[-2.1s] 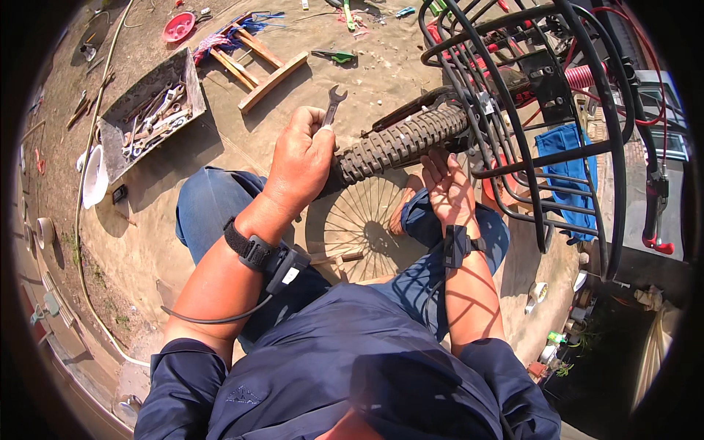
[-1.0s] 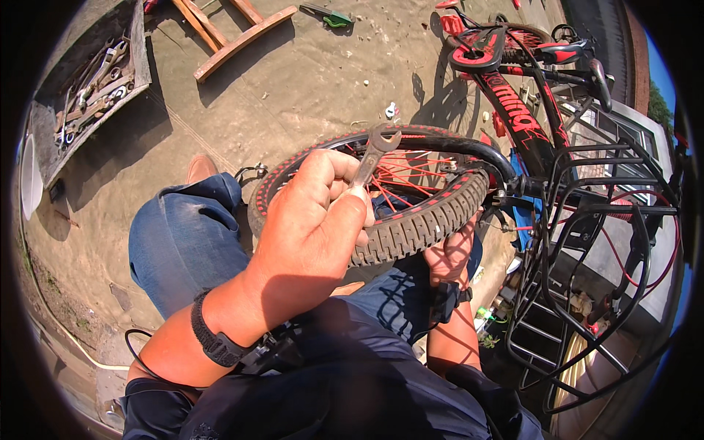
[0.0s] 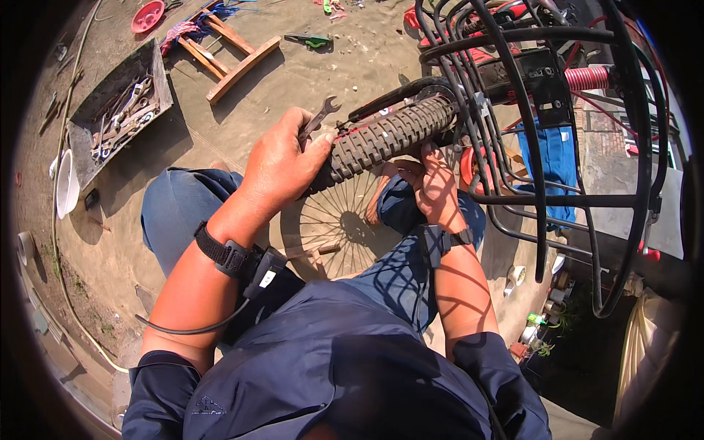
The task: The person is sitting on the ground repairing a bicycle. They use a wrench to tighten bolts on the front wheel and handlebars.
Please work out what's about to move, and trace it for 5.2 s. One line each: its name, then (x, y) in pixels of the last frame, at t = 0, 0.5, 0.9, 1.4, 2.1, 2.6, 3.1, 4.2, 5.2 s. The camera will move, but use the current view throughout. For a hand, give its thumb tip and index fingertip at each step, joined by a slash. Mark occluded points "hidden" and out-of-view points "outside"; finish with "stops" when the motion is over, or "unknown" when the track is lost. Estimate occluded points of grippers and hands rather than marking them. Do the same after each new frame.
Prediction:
small open-end wrench: (316, 121) (302, 120) (293, 124) (315, 128) (280, 157) hidden hidden (249, 186) (263, 217)
red and black bicycle with basket: (495, 93) (432, 100) (435, 93) (439, 91) (462, 90) (468, 88) (474, 84) (492, 91) (474, 87)
left hand: (327, 138)/(309, 133) (329, 150)/(294, 129) (320, 145)/(291, 126) (338, 154)/(307, 124) (300, 164)/(294, 140) (318, 170)/(308, 128) (340, 154)/(330, 128) (264, 191)/(243, 166) (269, 218)/(256, 192)
right hand: (428, 149)/(415, 142) (412, 140)/(406, 133) (405, 134)/(403, 129) (399, 130)/(398, 130) (506, 89)/(480, 78) (480, 83)/(483, 66) (494, 69)/(492, 51) (525, 81)/(511, 88) (506, 69)/(503, 57)

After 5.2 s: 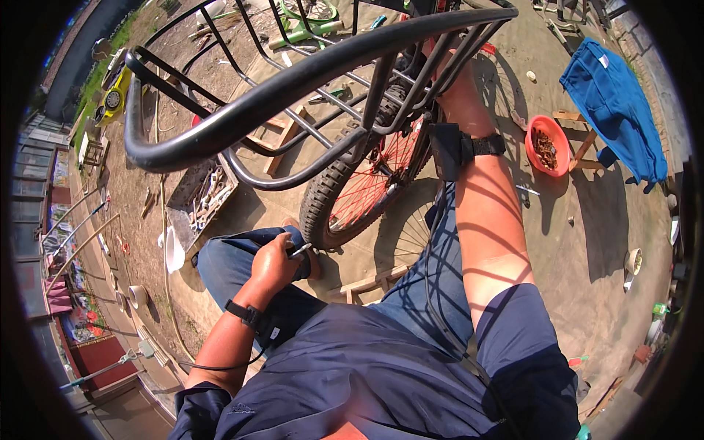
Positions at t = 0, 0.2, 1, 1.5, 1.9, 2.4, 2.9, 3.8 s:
small open-end wrench: (297, 252) (282, 235) (274, 232) (275, 230) (279, 230) (295, 214) (294, 209) (310, 220)
red and black bicycle with basket: (412, 71) (416, 70) (418, 74) (419, 74) (413, 73) (410, 74) (398, 68) (415, 54)
left hand: (300, 252)/(290, 234) (287, 244)/(277, 224) (280, 237)/(269, 219) (282, 236)/(270, 219) (284, 235)/(274, 220) (307, 223)/(299, 203) (306, 217)/(298, 200) (319, 230)/(308, 215)
right hand: (420, 32)/(423, 22) (425, 33)/(428, 23) (427, 35)/(430, 29) (417, 38)/(424, 28) (406, 44)/(416, 27) (409, 53)/(418, 37) (436, 100)/(441, 94) (419, 141)/(414, 141)

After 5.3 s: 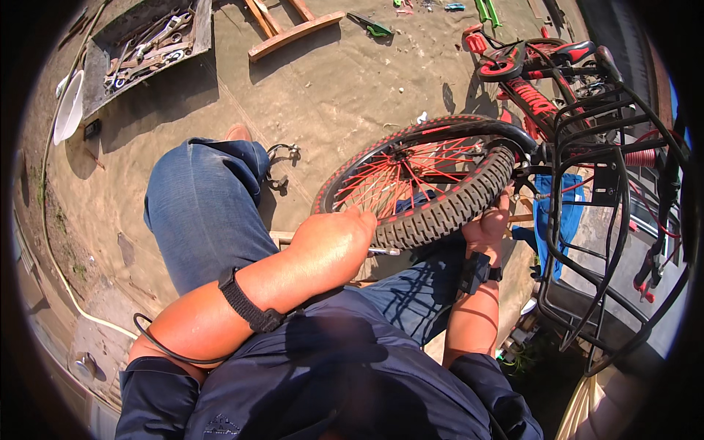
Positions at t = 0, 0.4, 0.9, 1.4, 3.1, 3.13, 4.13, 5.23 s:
small open-end wrench: (378, 251) (380, 249) (369, 222) (347, 183) (305, 149) (306, 149) (309, 146) (308, 142)
red and black bicycle with basket: (539, 154) (543, 156) (539, 148) (526, 135) stops
left hand: (354, 242)/(356, 228) (355, 242)/(356, 229) (372, 237)/(355, 215) (363, 193)/(337, 190) (313, 162)/(300, 163) (313, 162)/(300, 163) (316, 160)/(304, 163) (313, 153)/(308, 155)
right hand: (504, 185)/(488, 166) (508, 184)/(488, 168) (494, 191)/(479, 177) (493, 214)/(483, 205) (498, 215)/(489, 204) stops

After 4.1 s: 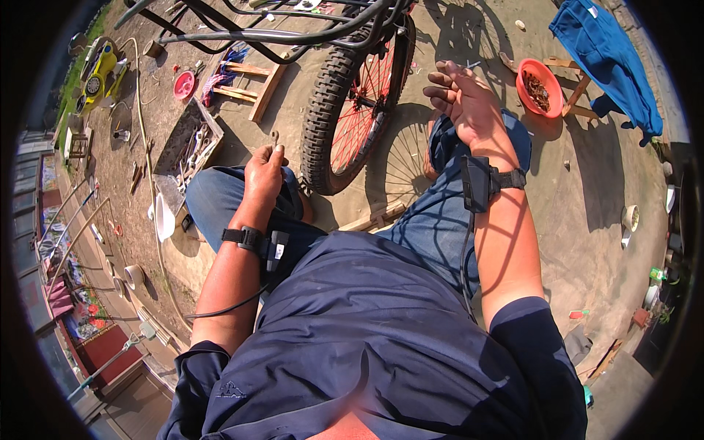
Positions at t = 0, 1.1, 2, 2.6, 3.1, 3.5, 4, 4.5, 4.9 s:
red and black bicycle with basket: (374, 27) (374, 27) (374, 27) (374, 27) (374, 27) (374, 27) (374, 27) (374, 27) outside
left hand: (282, 146)/(284, 154) (279, 144)/(287, 149) (278, 143)/(286, 148) (280, 145)/(288, 152) (283, 146)/(289, 152) (285, 144)/(289, 149) (287, 143)/(293, 152) stops
right hand: (452, 63)/(440, 67) (453, 63)/(438, 65) (453, 64)/(438, 66) (448, 69)/(438, 67) (450, 70)/(439, 72) (448, 77)/(440, 76) (458, 71)/(451, 73) unknown

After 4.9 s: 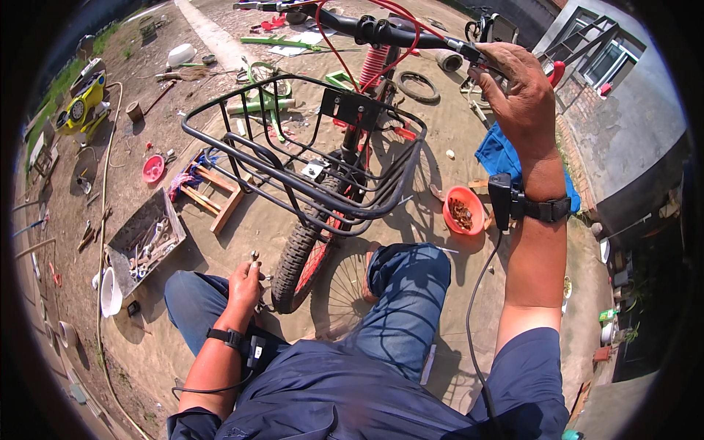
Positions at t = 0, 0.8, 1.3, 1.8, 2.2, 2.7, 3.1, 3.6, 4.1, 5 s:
small open-end wrench: (254, 260) (343, 177) (554, 19) (514, 48) stops
red and black bicycle with basket: (352, 143) (366, 129) (366, 129) (372, 125) (372, 124) (370, 126) (368, 128) stops
left hand: (256, 263)/(260, 270) outside outside/(497, 21) (571, 49)/(507, 60) (550, 49)/(495, 54) (524, 38)/(475, 40) (515, 43)/(472, 38) (498, 39)/(463, 32) (489, 42)/(459, 30) (480, 57)/(461, 36)
right hand: (479, 72)/(484, 50) (466, 60)/(477, 29) (547, 37)/(524, 29) (508, 65)/(507, 71) stops

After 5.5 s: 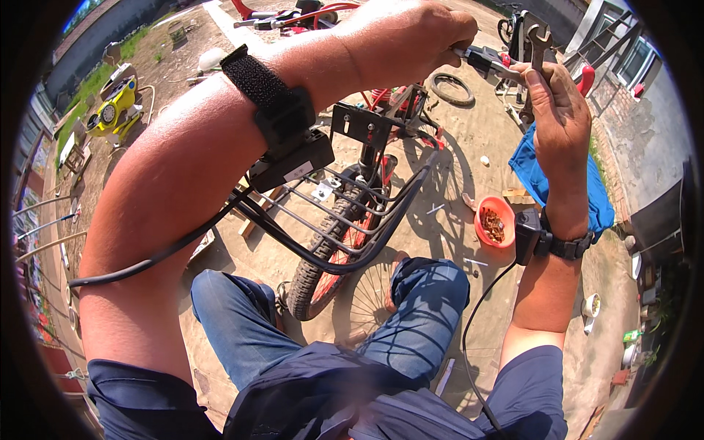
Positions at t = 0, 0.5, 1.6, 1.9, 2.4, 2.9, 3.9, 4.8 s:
small open-end wrench: (538, 55) (536, 55) (536, 54) (536, 54) (512, 35) (479, 14) (470, 17) (470, 10)
left hand: (494, 72)/(479, 45) (495, 78)/(485, 49) (458, 83)/(458, 52) (458, 79)/(457, 49) (460, 70)/(456, 43) (465, 78)/(460, 50) (465, 63)/(458, 42) (462, 57)/(454, 40)
right hand: (528, 74)/(530, 79) (529, 74)/(529, 78) (526, 73)/(526, 76) (527, 73)/(526, 76) (536, 43)/(520, 7) (471, 65)/(471, 38) (467, 59)/(475, 41) (465, 62)/(467, 41)

